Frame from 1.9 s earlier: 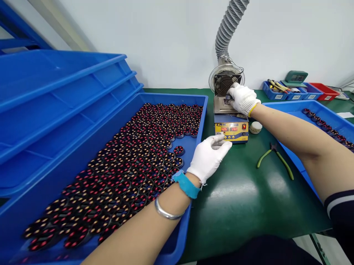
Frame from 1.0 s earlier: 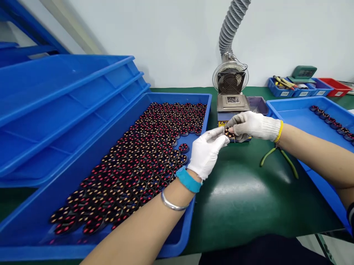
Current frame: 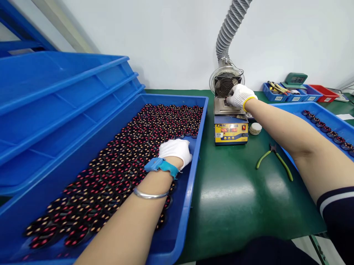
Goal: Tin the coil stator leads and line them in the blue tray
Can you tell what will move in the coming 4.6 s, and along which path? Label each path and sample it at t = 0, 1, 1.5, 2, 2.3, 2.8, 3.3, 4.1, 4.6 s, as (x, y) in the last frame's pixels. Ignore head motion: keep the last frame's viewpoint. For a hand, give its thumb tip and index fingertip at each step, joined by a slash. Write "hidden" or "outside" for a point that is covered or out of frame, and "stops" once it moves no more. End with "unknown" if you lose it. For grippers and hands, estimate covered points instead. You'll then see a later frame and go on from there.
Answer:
round copper-wound coil stator: (228, 100) (326, 127) outside outside hidden hidden hidden hidden hidden
round copper-wound coil stator: hidden hidden hidden (260, 154) (238, 152) (238, 155) (240, 152) (242, 151) (244, 154)
right hand: (229, 99)/(231, 96) (324, 129)/(318, 127) outside (300, 158)/(291, 147) (233, 161)/(228, 143) (236, 163)/(229, 149) (240, 161)/(231, 152) (236, 159)/(229, 149) (240, 161)/(237, 154)

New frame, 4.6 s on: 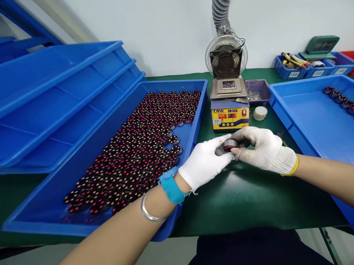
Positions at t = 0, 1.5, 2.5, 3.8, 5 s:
round copper-wound coil stator: (231, 145) (231, 133) (233, 133) (227, 66) (206, 112)
left hand: (234, 153)/(236, 141) (243, 157)/(224, 154) (234, 141)/(225, 152) (239, 160)/(235, 153) (214, 125)/(209, 114)
right hand: (233, 151)/(230, 143) (232, 133)/(234, 133) (235, 140)/(235, 132) (224, 68)/(232, 63) (207, 113)/(206, 98)

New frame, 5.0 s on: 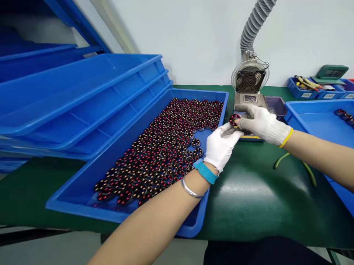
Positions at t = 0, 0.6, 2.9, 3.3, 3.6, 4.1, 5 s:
round copper-wound coil stator: (235, 120) (255, 90) outside hidden hidden hidden hidden
round copper-wound coil stator: hidden hidden hidden (226, 126) (254, 148) (251, 151) (248, 147)
left hand: (244, 131)/(236, 122) (249, 135)/(245, 132) unknown
right hand: (236, 121)/(235, 108) (255, 92)/(255, 89) outside (290, 164)/(282, 146) (256, 153)/(251, 144) (259, 158)/(251, 144) (258, 159)/(249, 147)

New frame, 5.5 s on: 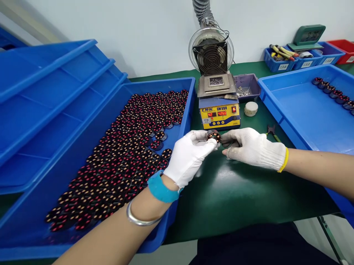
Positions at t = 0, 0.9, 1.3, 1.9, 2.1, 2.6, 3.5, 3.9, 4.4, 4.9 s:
round copper-wound coil stator: (213, 137) (225, 141) (225, 142) (225, 133) (224, 135) (223, 137) (221, 65) (217, 71) (207, 65) (199, 119)
left hand: (219, 140)/(211, 136) (223, 153)/(222, 165) (224, 148)/(214, 163) (211, 138)/(211, 143) (226, 155)/(227, 142) (226, 145)/(223, 156) (227, 169)/(218, 171) (226, 170)/(220, 167) (222, 144)/(216, 135) (201, 127)/(200, 122)
right hand: (225, 153)/(220, 144) (227, 145)/(224, 140) (225, 146)/(222, 142) (224, 133)/(225, 135) (224, 133)/(223, 130) (222, 139)/(221, 137) (219, 66)/(222, 61) (220, 72)/(221, 66) (206, 66)/(212, 63) (194, 125)/(194, 121)

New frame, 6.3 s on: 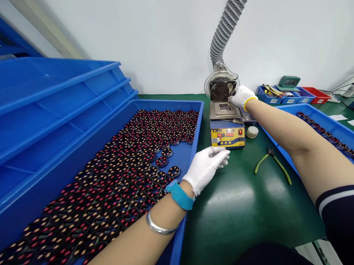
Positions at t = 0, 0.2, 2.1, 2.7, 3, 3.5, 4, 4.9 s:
round copper-wound coil stator: (174, 172) (174, 172) hidden hidden (225, 161) (229, 165) (234, 160) (235, 159)

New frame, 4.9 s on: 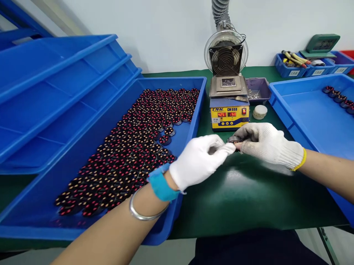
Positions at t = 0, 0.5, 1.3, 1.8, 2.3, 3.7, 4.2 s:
round copper-wound coil stator: (234, 141) (233, 140) (232, 133) (232, 133) (244, 81) (204, 101) (214, 93)
left hand: (230, 147)/(219, 157) (234, 155)/(218, 167) (224, 135)/(223, 142) (208, 126)/(210, 132) (238, 157)/(227, 163) (220, 127)/(218, 121) (218, 126)/(219, 122)
right hand: (235, 146)/(233, 143) (233, 140)/(235, 139) (232, 136)/(235, 132) (233, 137)/(237, 133) (244, 84)/(245, 79) (203, 99)/(208, 97) (214, 92)/(212, 86)

